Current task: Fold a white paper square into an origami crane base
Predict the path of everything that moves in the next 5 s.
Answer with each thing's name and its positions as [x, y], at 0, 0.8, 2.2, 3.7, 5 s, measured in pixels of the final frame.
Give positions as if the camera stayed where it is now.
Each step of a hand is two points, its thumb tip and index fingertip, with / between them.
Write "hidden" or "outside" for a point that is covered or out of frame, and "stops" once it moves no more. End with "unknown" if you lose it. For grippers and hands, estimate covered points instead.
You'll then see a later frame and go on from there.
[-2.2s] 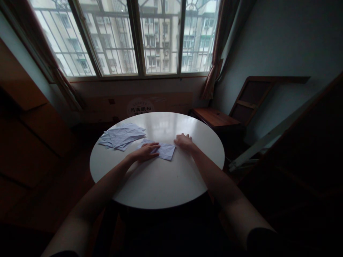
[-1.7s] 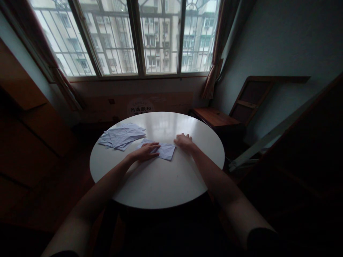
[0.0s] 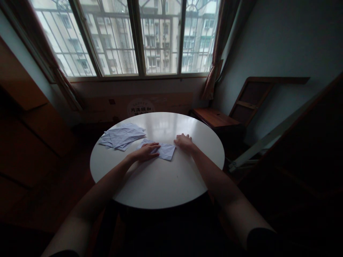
right hand: [175, 141]/[177, 140] [175, 141]/[177, 140] [167, 155]/[161, 147] [167, 148]/[164, 145] [167, 148]/[164, 144]

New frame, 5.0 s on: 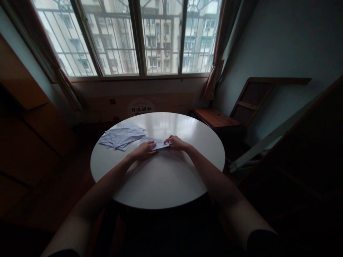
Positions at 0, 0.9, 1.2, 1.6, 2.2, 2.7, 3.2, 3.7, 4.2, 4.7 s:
left hand: [157, 153]/[157, 145] [155, 150]/[156, 150] [157, 151]/[158, 151] [158, 151]/[158, 152] [158, 151]/[160, 150] [158, 151]/[160, 150] [156, 150]/[156, 150] [157, 153]/[156, 152] [154, 148]/[153, 150] [153, 149]/[155, 141]
right hand: [167, 149]/[164, 144] [166, 147]/[162, 145] [167, 148]/[164, 149] [167, 145]/[168, 148] [167, 144]/[166, 137] [168, 144]/[166, 136] [168, 150]/[165, 149] [169, 149]/[167, 148] [168, 143]/[167, 143] [169, 145]/[168, 142]

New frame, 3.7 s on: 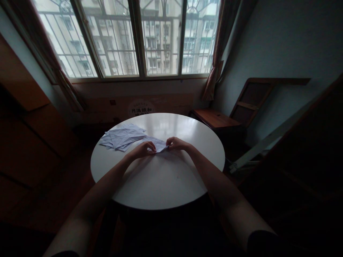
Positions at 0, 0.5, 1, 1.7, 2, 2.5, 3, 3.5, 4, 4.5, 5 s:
left hand: [157, 154]/[156, 153] [155, 148]/[153, 151] [153, 149]/[155, 142] [157, 153]/[155, 153] [156, 150]/[154, 152] [152, 149]/[154, 146] [155, 151]/[154, 151] [156, 153]/[154, 153] [155, 150]/[153, 151] [154, 149]/[156, 150] [155, 152]/[156, 142]

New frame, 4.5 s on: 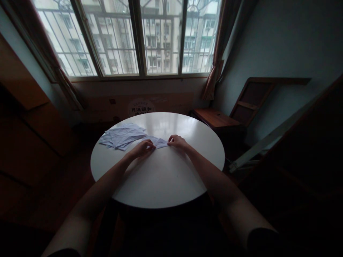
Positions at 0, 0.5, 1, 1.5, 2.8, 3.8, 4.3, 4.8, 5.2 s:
left hand: [154, 148]/[156, 149] [155, 151]/[156, 142] [156, 151]/[153, 152] [154, 148]/[152, 149] [158, 152]/[160, 150] [158, 151]/[160, 145] stops
right hand: [168, 144]/[169, 143] [171, 146]/[169, 144] [173, 147]/[171, 146] [171, 144]/[170, 145] [168, 139]/[163, 139] [167, 144]/[162, 143] stops

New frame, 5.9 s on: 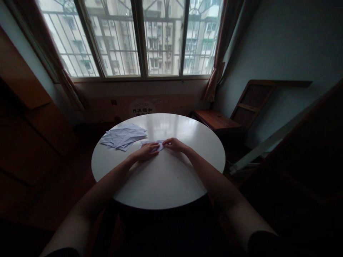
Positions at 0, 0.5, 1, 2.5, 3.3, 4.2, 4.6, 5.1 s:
right hand: [165, 146]/[162, 146] [165, 146]/[162, 146] [165, 146]/[162, 146] [163, 148]/[160, 148] [163, 148]/[160, 147] [162, 149]/[161, 149] [162, 149]/[161, 149] [171, 143]/[170, 144]

